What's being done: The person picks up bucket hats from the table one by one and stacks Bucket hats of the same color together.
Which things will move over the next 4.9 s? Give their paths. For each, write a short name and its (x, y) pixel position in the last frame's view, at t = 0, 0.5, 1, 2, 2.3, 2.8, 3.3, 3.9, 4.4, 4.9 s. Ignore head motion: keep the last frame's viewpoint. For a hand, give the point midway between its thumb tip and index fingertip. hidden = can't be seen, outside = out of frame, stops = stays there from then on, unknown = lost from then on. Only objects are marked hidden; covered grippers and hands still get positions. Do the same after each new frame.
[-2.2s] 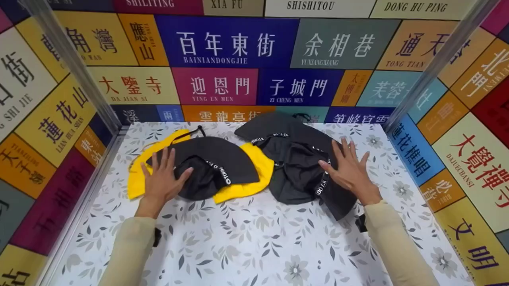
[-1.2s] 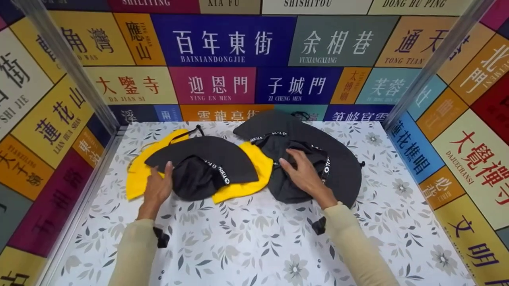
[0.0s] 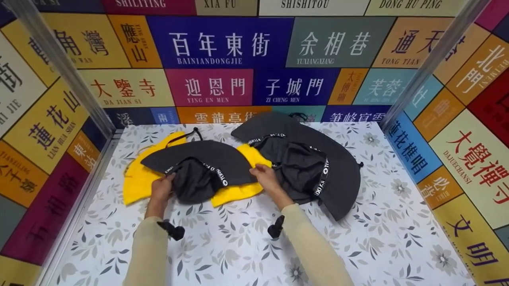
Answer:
black bucket hat with white lettering: (200, 169) (200, 169) (201, 169) (229, 171) (238, 174) (253, 192) (264, 196) (264, 198) (261, 198) (258, 199)
left hand: (179, 172) (179, 178) (168, 173) (196, 176) (199, 174) (215, 168) (233, 166) (235, 170) (216, 185) (219, 194)
right hand: (259, 164) (253, 165) (256, 164) (284, 168) (295, 165) (322, 167) (332, 174) (328, 178) (329, 179) (323, 179)

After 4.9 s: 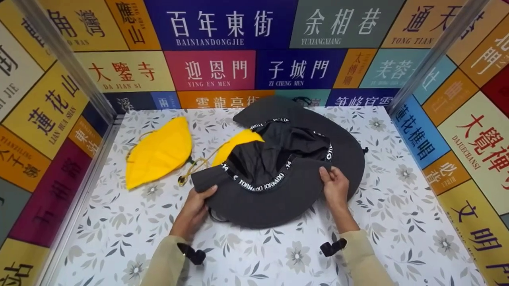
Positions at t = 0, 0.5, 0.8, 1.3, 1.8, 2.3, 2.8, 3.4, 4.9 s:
black bucket hat with white lettering: (261, 184) (255, 186) (252, 186) (247, 183) stops
left hand: (222, 179) (214, 180) (210, 179) stops
right hand: (326, 164) (320, 166) (319, 166) (332, 159) (354, 164) (335, 178) (345, 174) (362, 169) (387, 145)

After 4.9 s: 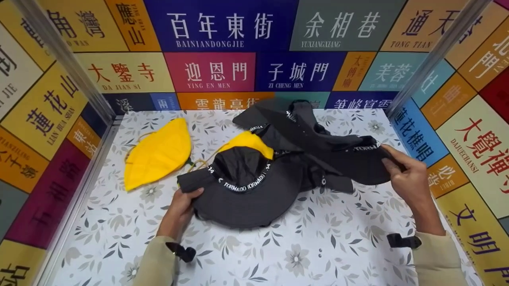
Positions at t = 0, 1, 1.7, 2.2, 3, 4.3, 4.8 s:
black bucket hat with white lettering: (245, 188) (234, 217) (245, 226) (246, 226) (246, 227) (249, 237) (252, 242)
black bucket hat with white lettering: (328, 143) (261, 170) (250, 179) (246, 180) (242, 183) (247, 192) (253, 196)
left hand: (206, 181) (202, 172) (195, 170) (205, 174) (206, 177) (195, 178) (200, 175)
right hand: (386, 148) (320, 165) (301, 169) (296, 164) (268, 153) (284, 180) (285, 185)

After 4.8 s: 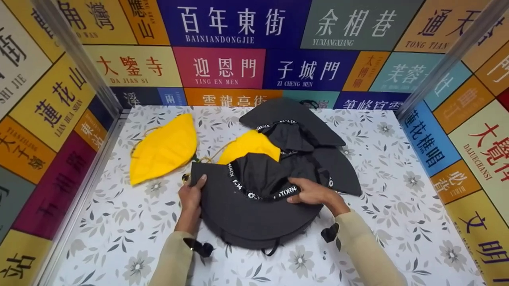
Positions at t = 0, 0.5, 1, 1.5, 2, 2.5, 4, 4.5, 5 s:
black bucket hat with white lettering: (256, 241) (259, 246) (263, 248) (266, 249) (285, 242) (309, 222) hidden (377, 180) (373, 178)
black bucket hat with white lettering: (258, 195) (260, 198) (265, 199) (268, 200) (282, 191) (319, 179) hidden (413, 181) (409, 178)
left hand: (206, 172) (206, 172) (210, 165) (215, 169) (221, 170) (192, 165) (145, 174) (151, 176) (155, 176)
right hand: (291, 185) (294, 194) (290, 190) (297, 200) (314, 194) (352, 186) unknown

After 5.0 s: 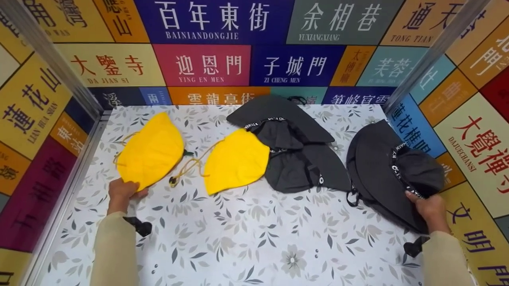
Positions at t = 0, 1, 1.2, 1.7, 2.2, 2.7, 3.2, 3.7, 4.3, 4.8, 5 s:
yellow bucket hat: (151, 153) (154, 151) (157, 150) (176, 147) (199, 141) (229, 149) (243, 148) (252, 154) (252, 164) (254, 165) (258, 162)
left hand: (140, 180) (153, 174) (159, 169) (178, 156) (203, 154) (233, 164) (253, 178) (261, 180) (221, 149) (214, 137) (217, 136)
right hand: (425, 190) (412, 188) (400, 183) (356, 170) (316, 165) (275, 165) (269, 156) (273, 157) (283, 170) (293, 161) (299, 153)

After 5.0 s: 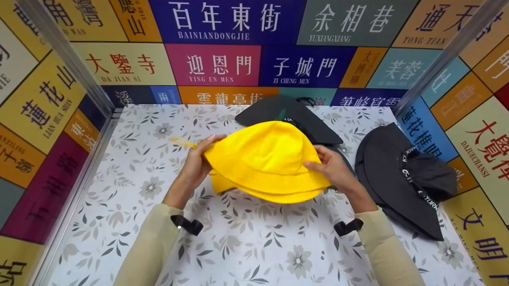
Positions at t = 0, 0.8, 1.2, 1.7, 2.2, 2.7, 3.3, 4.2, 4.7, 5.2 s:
yellow bucket hat: (267, 161) (278, 178) (278, 184) (269, 188) (274, 193) (277, 197) (276, 199) (270, 200) (266, 201) (265, 201)
yellow bucket hat: (222, 184) (222, 184) (222, 184) (222, 184) (222, 184) (222, 184) (222, 184) (222, 184) (239, 156) (237, 158)
left hand: (227, 135) (244, 167) (243, 173) (236, 181) (240, 183) (240, 184) stops
right hand: (307, 154) (315, 159) (316, 161) (307, 164) (311, 168) (303, 176) (303, 167) (283, 148) (279, 151) (278, 147)

